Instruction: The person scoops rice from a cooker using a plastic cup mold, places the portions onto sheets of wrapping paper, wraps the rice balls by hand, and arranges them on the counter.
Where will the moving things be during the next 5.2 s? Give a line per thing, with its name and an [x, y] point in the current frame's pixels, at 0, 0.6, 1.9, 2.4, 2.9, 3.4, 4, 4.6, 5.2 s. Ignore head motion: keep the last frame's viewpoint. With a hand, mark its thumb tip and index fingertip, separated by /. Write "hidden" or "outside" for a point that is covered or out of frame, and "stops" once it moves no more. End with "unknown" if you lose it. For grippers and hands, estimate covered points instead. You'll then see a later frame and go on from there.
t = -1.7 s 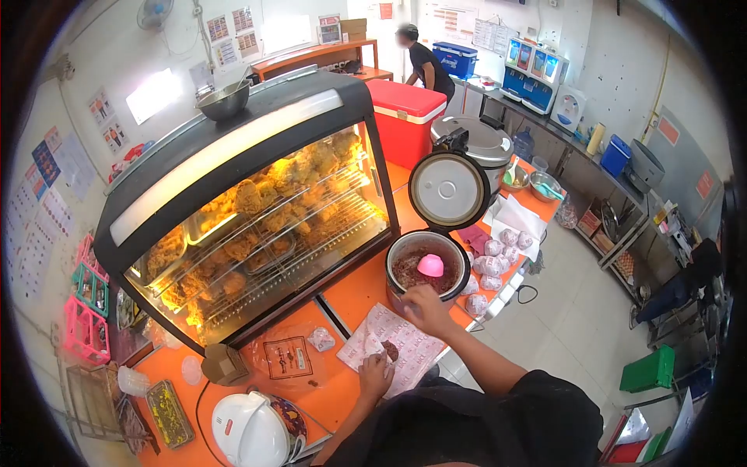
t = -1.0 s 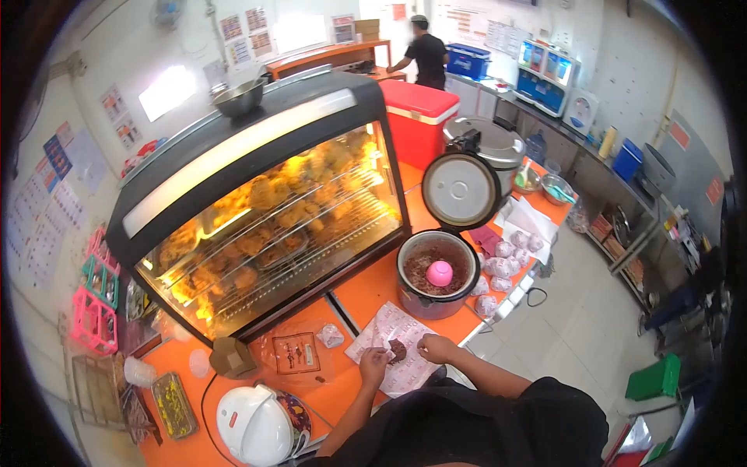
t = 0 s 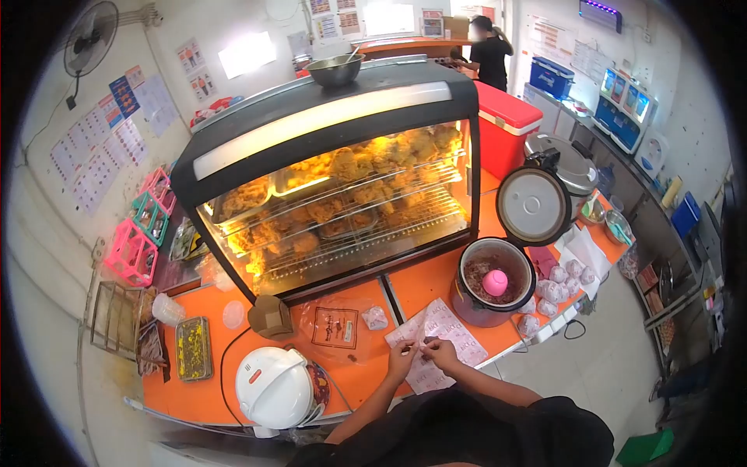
left hand: [418, 345]/[416, 342] [397, 341]/[393, 340] [397, 361]/[401, 354] [400, 364]/[402, 364] [406, 357]/[402, 349] [394, 336]/[391, 340] [399, 361]/[403, 357] [402, 356]/[402, 352] [414, 374]/[414, 376]
right hand: [421, 346]/[424, 351] [423, 343]/[430, 353] [435, 374]/[431, 349] [434, 370]/[431, 346] [441, 364]/[436, 346] [448, 340]/[449, 322] [461, 340]/[458, 331] [434, 375]/[432, 350] [438, 374]/[439, 349]

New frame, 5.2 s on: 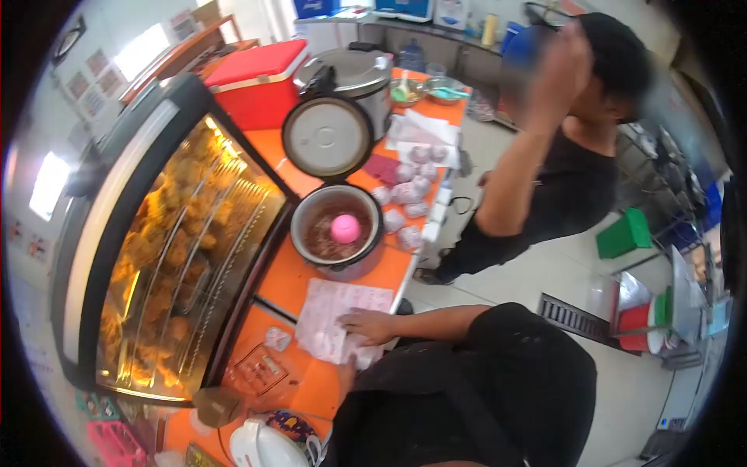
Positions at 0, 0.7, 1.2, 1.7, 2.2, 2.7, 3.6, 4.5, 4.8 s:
left hand: [348, 354]/[351, 354] [340, 337]/[331, 330] [326, 332]/[323, 334] [331, 336]/[327, 337] [332, 332]/[331, 337] [309, 318]/[297, 309] [323, 337]/[315, 336] [334, 345]/[332, 338] [331, 341]/[328, 339]
right hand: [362, 345]/[343, 325] [342, 325]/[342, 323] [338, 306]/[336, 305] [335, 306]/[333, 307] [336, 306]/[331, 304] [334, 304]/[332, 303] [336, 307]/[330, 304] [346, 309]/[345, 312] [344, 308]/[339, 308]

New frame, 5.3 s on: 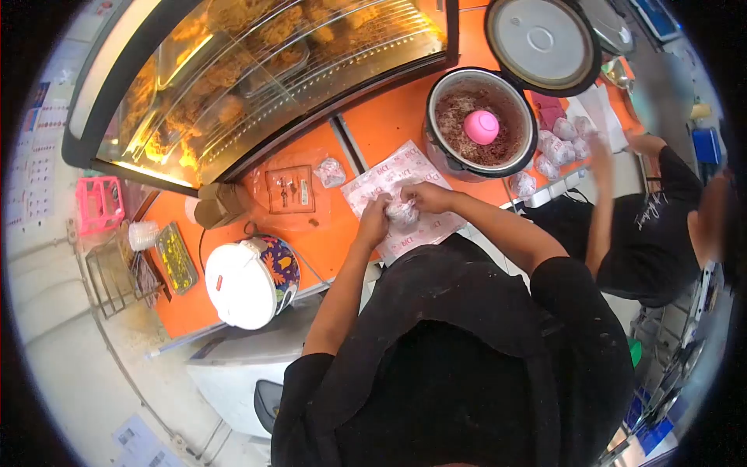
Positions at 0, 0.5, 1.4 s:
pink-printed wrapping paper with rice portion: [402, 211] [416, 222] [573, 209]
left hand: [384, 216]/[390, 200] [411, 227]/[416, 215] [536, 228]/[538, 208]
right hand: [413, 208]/[405, 200] [421, 215]/[426, 204] [586, 194]/[572, 186]

